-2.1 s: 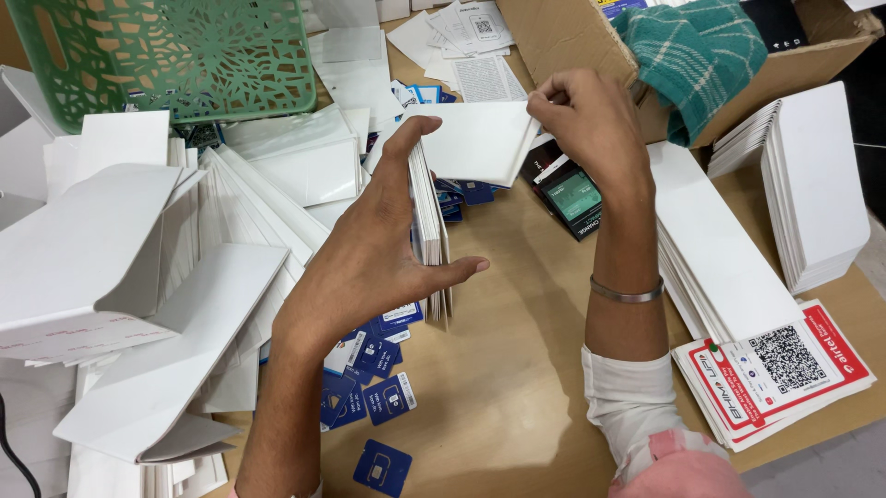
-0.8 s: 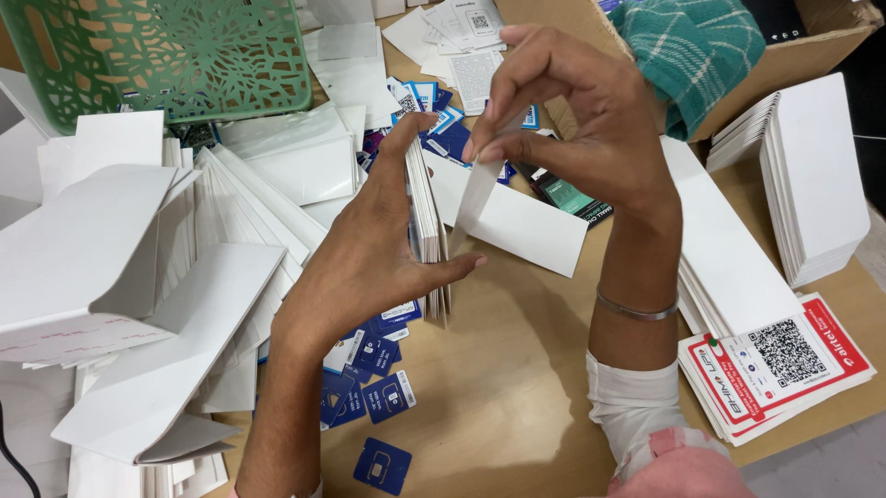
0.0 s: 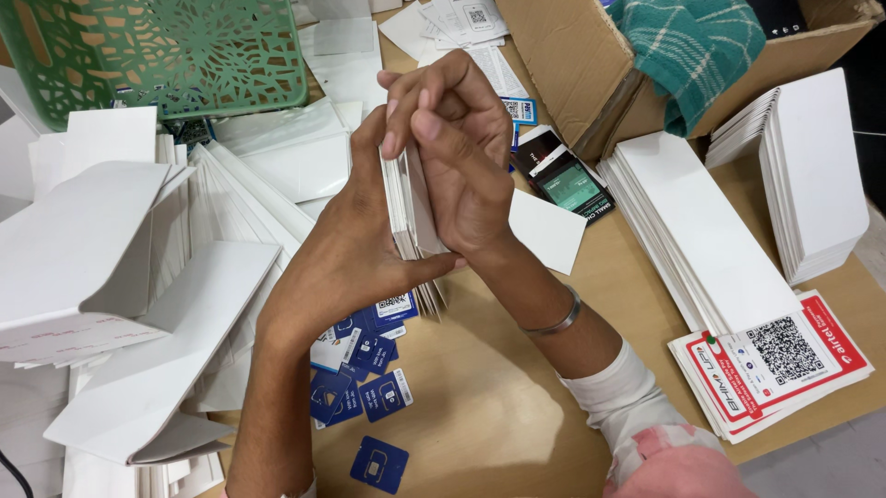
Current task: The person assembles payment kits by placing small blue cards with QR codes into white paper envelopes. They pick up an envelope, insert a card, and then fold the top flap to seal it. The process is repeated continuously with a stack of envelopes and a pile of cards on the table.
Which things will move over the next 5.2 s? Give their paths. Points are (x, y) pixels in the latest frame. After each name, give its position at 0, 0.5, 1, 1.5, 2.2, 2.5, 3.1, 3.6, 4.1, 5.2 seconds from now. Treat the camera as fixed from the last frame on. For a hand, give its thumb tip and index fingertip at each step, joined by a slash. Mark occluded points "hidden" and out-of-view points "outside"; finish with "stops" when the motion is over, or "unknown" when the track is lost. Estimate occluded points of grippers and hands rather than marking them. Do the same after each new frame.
stack of white envelopes: hidden (402, 217) (419, 210) (415, 209) (413, 218) (406, 226) (424, 227) (400, 221) (381, 221) (368, 261)
white envelope: (424, 208) (444, 208) (446, 207) (444, 210) (440, 225) (440, 226) (442, 227) hidden hidden hidden
white envelope: (537, 228) (537, 228) (497, 223) (493, 226) (493, 225) (494, 178) (470, 187) (440, 196) hidden hidden
left hand: (453, 268)/(381, 108) (469, 270)/(390, 112) (471, 265)/(393, 107) (471, 263)/(396, 106) (468, 267)/(424, 113) (471, 269)/(420, 112) (477, 269)/(417, 108) (480, 280)/(403, 108) (477, 278)/(403, 106) (483, 277)/(403, 120)
right hand: (422, 123)/(431, 112) (412, 99)/(419, 86) (467, 191)/(465, 153) (459, 216)/(447, 150) (448, 215)/(457, 157) (455, 178)/(488, 67) (480, 241)/(438, 103) (460, 264)/(427, 116) (446, 272)/(408, 123) (439, 323)/(423, 147)

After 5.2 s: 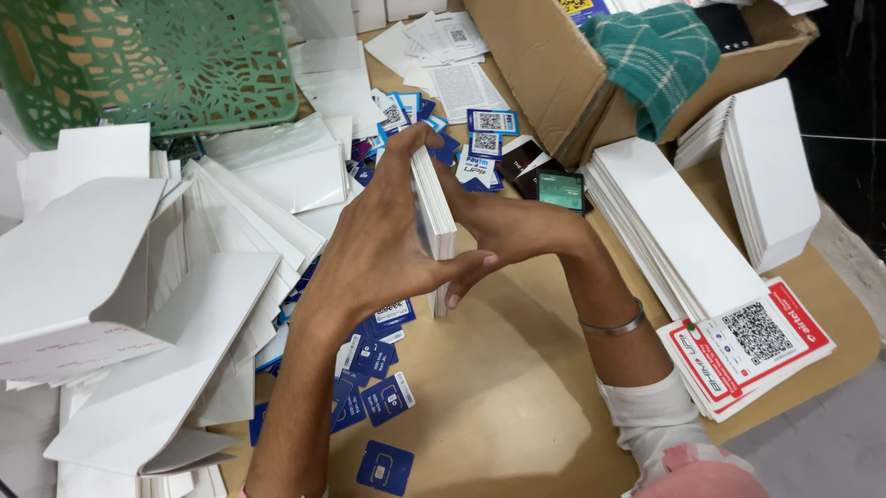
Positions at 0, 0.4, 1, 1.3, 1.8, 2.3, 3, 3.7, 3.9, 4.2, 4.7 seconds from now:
stack of white envelopes: (433, 214) (492, 269) (685, 225) (678, 210) (665, 210) (645, 229) stops
small bunch of white envelopes: hidden hidden hidden hidden hidden (318, 223) (314, 245) (338, 220) (303, 199) (189, 154) (98, 137)
left hand: (492, 264)/(416, 120) (492, 276)/(409, 116) (430, 229)/(333, 87) (430, 230)/(343, 96) (408, 228)/(316, 95) (339, 211)/(276, 129) (316, 212)/(269, 150) (424, 248)/(389, 100) (392, 250)/(332, 82) (334, 190)/(139, 64) (283, 178)/(35, 103)
right hand: (448, 312)/(429, 147) (467, 341)/(470, 216) (666, 284)/(739, 217) (655, 261)/(725, 202) (635, 245)/(698, 202) (376, 257)/(372, 200) (336, 213)/(355, 222) (397, 132)/(422, 159) (391, 117)/(396, 145) (358, 160)/(362, 169) (285, 273)/(313, 275)

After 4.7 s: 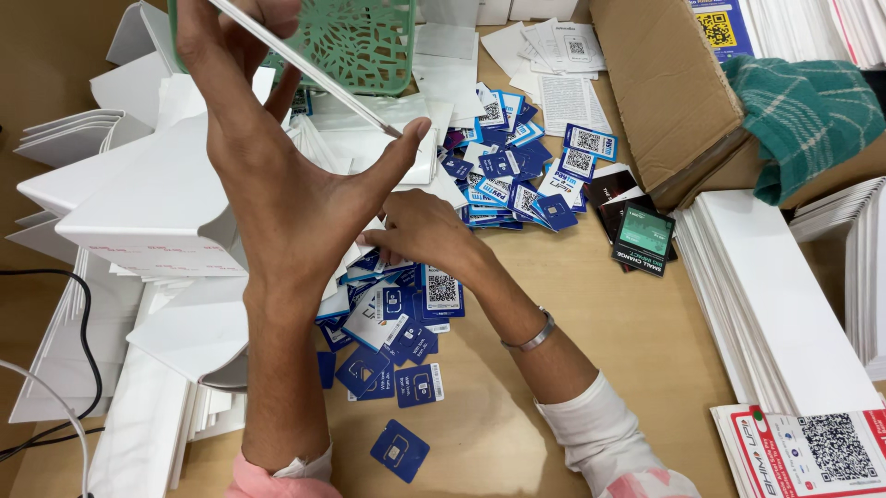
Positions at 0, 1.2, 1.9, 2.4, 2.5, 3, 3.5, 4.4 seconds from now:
small bunch of white envelopes: (305, 66) hidden (583, 191) (587, 204) (584, 203) (568, 212) (550, 221) (546, 235)
white envelope: (357, 249) (507, 126) (609, 199) (584, 263) (583, 266) (571, 271) (560, 265) (539, 272)
left hand: (398, 145)/(215, 27) (508, 234)/(403, 17) (545, 286)/(514, 123) (551, 290)/(523, 135) (551, 294)/(522, 134) (547, 307)/(519, 135) (539, 301)/(506, 128) (526, 313)/(502, 134)
right hand: (361, 237)/(386, 245) (579, 67)/(590, 66) (589, 111)/(610, 86) (558, 122)/(564, 102) (556, 122)/(561, 101) (542, 125)/(538, 113) (518, 127)/(527, 115) (501, 139)/(522, 123)

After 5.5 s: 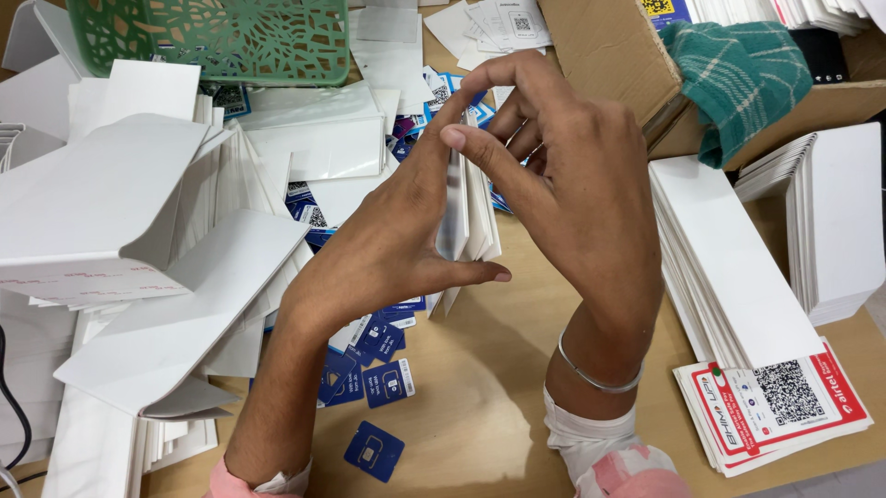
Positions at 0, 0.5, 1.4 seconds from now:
left hand: (505, 287)/(459, 86) (506, 244)/(446, 52) (514, 272)/(461, 87)
right hand: (449, 131)/(472, 83) (444, 141)/(479, 83) (436, 145)/(466, 82)

